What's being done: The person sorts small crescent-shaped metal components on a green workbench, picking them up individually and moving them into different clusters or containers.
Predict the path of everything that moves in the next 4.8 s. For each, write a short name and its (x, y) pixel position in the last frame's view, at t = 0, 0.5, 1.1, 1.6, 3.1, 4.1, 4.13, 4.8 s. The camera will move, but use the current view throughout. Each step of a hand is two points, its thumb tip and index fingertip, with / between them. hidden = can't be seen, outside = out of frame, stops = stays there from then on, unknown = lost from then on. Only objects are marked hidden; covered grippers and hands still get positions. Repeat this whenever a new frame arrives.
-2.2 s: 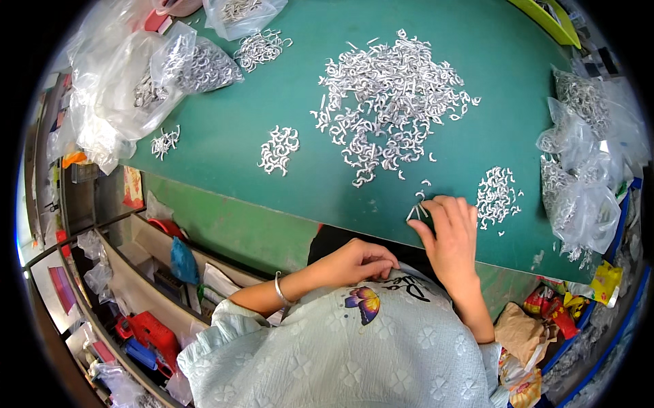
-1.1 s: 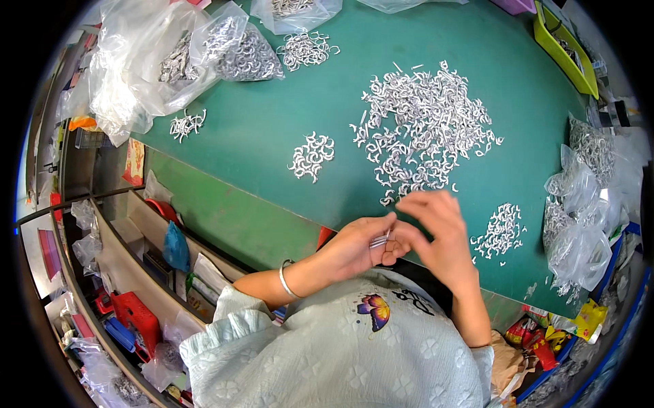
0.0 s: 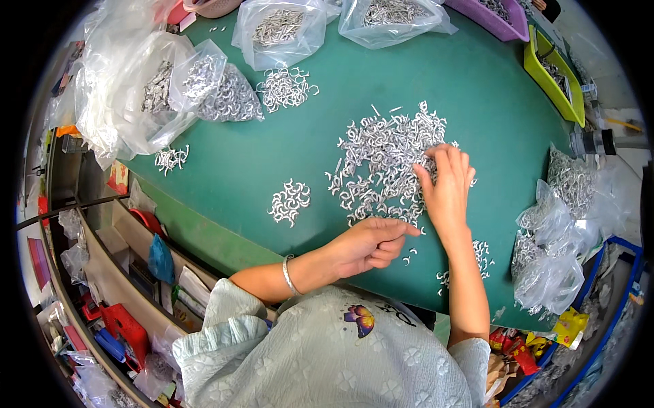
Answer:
left hand: (401, 222)/(414, 238) (405, 180)/(407, 164) (401, 175)/(399, 167) (409, 177)/(407, 169) (425, 199)/(424, 198) (423, 185)/(423, 185) (423, 184)/(423, 184) (325, 102)/(335, 96)
right hand: (423, 166)/(429, 161) (432, 179)/(439, 174) (441, 185)/(449, 178) (443, 176)/(447, 176) (437, 188)/(440, 186) (436, 186)/(430, 185) (436, 186)/(430, 185) (423, 194)/(422, 185)

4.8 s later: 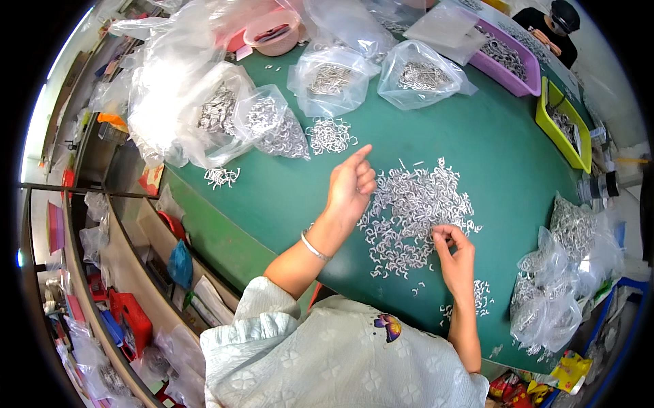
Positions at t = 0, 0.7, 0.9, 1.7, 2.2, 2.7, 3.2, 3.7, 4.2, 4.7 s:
left hand: (364, 151)/(372, 147) (422, 188)/(415, 178) (415, 194)/(410, 185) (412, 224)/(407, 218) (409, 226)/(416, 234) (441, 263)/(451, 270) (432, 277)/(446, 272) (428, 264)/(440, 269) (429, 279)/(440, 282) (430, 266)/(437, 281)
right hand: (436, 236)/(436, 229) (458, 213)/(462, 202) (451, 206)/(454, 201) (453, 218)/(456, 217) (471, 243)/(475, 238) (461, 221)/(468, 214) (440, 227)/(448, 222) (453, 247)/(455, 237) (454, 253)/(460, 254) (451, 245)/(457, 244)

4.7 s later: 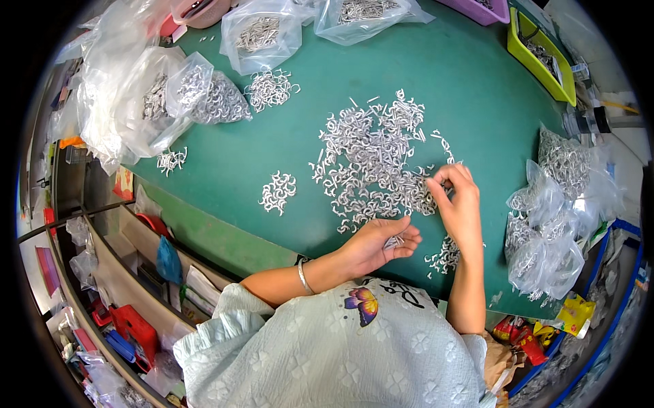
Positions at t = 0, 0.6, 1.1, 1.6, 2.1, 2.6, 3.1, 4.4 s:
left hand: (405, 213)/(416, 229) (400, 209)/(415, 222) (398, 231)/(415, 225) (399, 224)/(413, 229) (364, 178)/(369, 163) (357, 185)/(355, 178) (375, 195)/(374, 188) (373, 174)/(375, 166)
right hand: (425, 187)/(433, 185) (411, 208)/(421, 206) (397, 196)/(394, 180) (389, 200)/(386, 185) (416, 158)/(423, 153) (393, 177)/(400, 174) (420, 188)/(422, 182) (398, 182)/(399, 177)

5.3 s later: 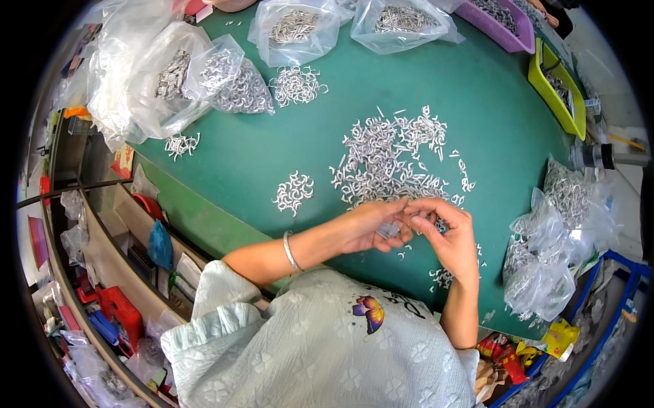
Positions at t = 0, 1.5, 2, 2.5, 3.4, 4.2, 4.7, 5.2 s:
crescent-shaped metal piece: hidden hidden hidden hidden (365, 243) (316, 228) stops
left hand: (409, 204)/(414, 219) (368, 226)/(369, 216) (379, 246)/(377, 238) (397, 249)/(398, 237) (355, 230)/(356, 219) (373, 250)/(374, 243) (371, 255)/(371, 250) (346, 227)/(341, 215)
right hand: (426, 206)/(426, 193) (446, 184)/(449, 169) (430, 235)/(444, 215) (436, 232)/(442, 217) (408, 229)/(414, 218) (417, 245)/(422, 240) (401, 252)/(403, 251) (357, 218)/(363, 208)

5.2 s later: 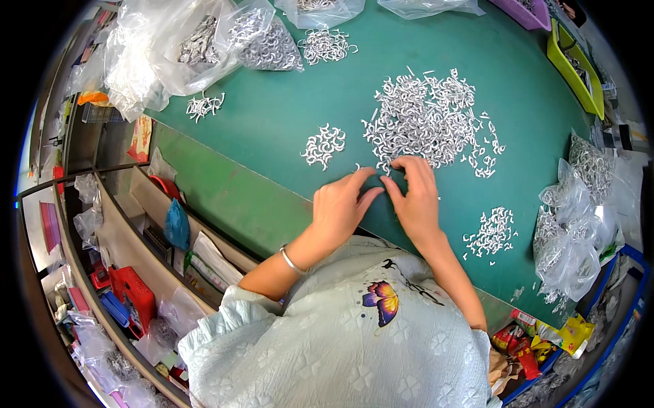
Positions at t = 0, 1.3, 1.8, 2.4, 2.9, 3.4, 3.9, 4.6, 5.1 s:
crescent-shaped metal piece: hidden hidden (406, 205) (413, 201) (355, 174) (356, 175) (356, 175) hidden hidden
left hand: (376, 187)/(372, 173) (360, 166)/(359, 157) (383, 194)/(385, 186) (412, 215)/(412, 201) (357, 181)/(349, 172) (391, 189)/(393, 169) (398, 218)/(396, 203) (354, 180)/(355, 172) (355, 174)/(356, 158)
right hand: (388, 178)/(394, 166) (390, 173)/(400, 166) (424, 203)/(425, 191) (428, 204)/(430, 198) (419, 221)/(419, 209) (414, 197)/(414, 175) (429, 197)/(427, 178) (433, 236)/(450, 205) (389, 214)/(398, 175)

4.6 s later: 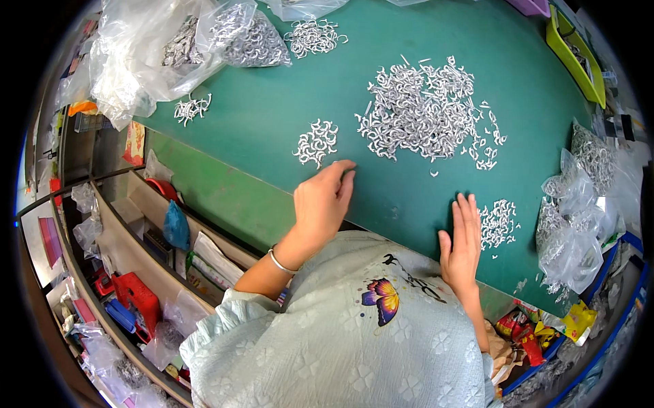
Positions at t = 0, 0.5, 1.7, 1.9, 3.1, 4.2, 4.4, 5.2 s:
left hand: (350, 176)/(350, 167) (351, 169)/(351, 152) (382, 200)/(384, 192) (356, 177)/(355, 171) (415, 193)/(414, 180) (408, 193)/(408, 182) (412, 193)/(412, 183) (372, 195)/(371, 183)
right hand: (434, 230)/(450, 198) (387, 209)/(395, 168) (447, 193)/(452, 180) (449, 194)/(456, 185) (449, 190)/(453, 180) (451, 177)/(455, 171) (456, 181)/(461, 168) (404, 227)/(421, 190)

